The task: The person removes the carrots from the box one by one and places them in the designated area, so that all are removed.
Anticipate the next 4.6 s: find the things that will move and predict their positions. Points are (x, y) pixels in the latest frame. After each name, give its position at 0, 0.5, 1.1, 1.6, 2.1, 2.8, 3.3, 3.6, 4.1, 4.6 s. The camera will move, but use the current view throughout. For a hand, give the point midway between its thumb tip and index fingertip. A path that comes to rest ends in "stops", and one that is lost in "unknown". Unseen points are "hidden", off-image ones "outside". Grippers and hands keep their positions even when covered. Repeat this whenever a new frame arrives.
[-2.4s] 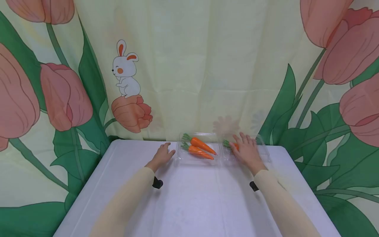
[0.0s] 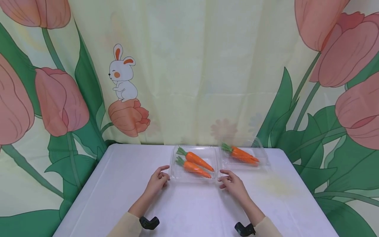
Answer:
clear plastic clamshell box: (195, 165) (196, 169) (197, 173) (197, 174) stops
orange carrot with green top: (197, 160) (198, 165) (200, 169) stops
orange carrot with green top: (194, 169) (196, 174) (197, 178) (197, 179) stops
left hand: (170, 173) (173, 178) (174, 184) (174, 188) (175, 191) (174, 193) (174, 188) (175, 190) stops
right hand: (223, 176) (226, 182) (226, 186) (227, 188) stops

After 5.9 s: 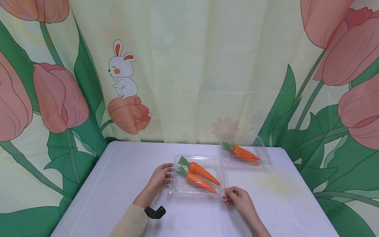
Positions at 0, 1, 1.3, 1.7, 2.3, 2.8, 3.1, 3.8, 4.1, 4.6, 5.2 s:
clear plastic clamshell box: (198, 176) (199, 181) (199, 183) (199, 185) (198, 182) (198, 180) (198, 180) (198, 182) stops
orange carrot with green top: (200, 171) (202, 177) (201, 178) stops
orange carrot with green top: (197, 181) (199, 187) (199, 189) (198, 193) stops
left hand: (174, 167) (174, 173) (175, 175) (174, 177) stops
right hand: (228, 192) (226, 187) (230, 179) (237, 166) (236, 151) (233, 148) (230, 148) (226, 153) (225, 154) (213, 167) (203, 180)

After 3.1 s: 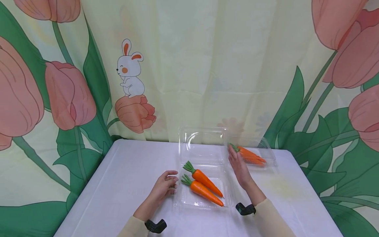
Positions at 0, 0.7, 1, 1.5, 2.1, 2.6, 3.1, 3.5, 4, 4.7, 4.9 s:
right hand: (236, 149) (231, 154) (231, 155) (218, 168) (208, 181) (204, 182) (203, 183) (204, 183) (204, 182) (208, 177) (210, 175)

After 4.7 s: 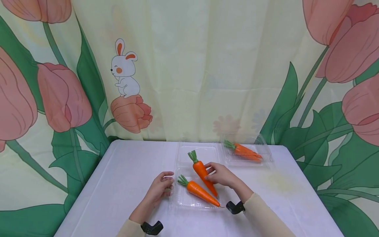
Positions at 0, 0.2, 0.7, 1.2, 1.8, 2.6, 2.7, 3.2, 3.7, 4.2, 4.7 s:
orange carrot with green top: (203, 175) (205, 173) (213, 169) (225, 171) (237, 180) (244, 190) (244, 191) (244, 191) (244, 190) (245, 191) (247, 192)
right hand: (206, 175) (208, 173) (217, 168) (230, 166) (241, 174) (248, 184) (248, 185) (248, 185) (248, 185) (250, 184) (251, 179)

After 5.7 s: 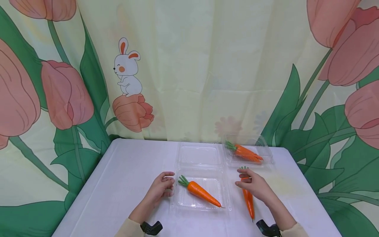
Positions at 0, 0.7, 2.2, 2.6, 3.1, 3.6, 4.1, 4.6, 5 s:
orange carrot with green top: (201, 192) (201, 192) (200, 191) (200, 191) (201, 191) (203, 185) (208, 180) (215, 176) (223, 176)
right hand: (239, 178) (219, 182) (200, 192) (200, 192) (202, 191) (205, 183) (211, 176) (219, 171) (228, 171)

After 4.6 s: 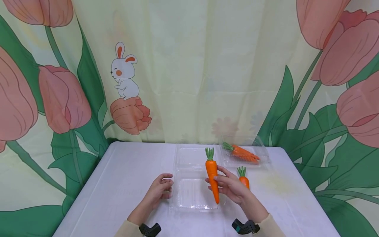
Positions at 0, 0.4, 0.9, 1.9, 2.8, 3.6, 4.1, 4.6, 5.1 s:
orange carrot with green top: (213, 176) (220, 176) (242, 178) (260, 191) (256, 192) (257, 194) (257, 194) (259, 194) (261, 195)
right hand: (217, 171) (225, 171) (248, 173) (265, 186) (261, 189) (265, 187) (263, 188) (265, 188) (269, 188)

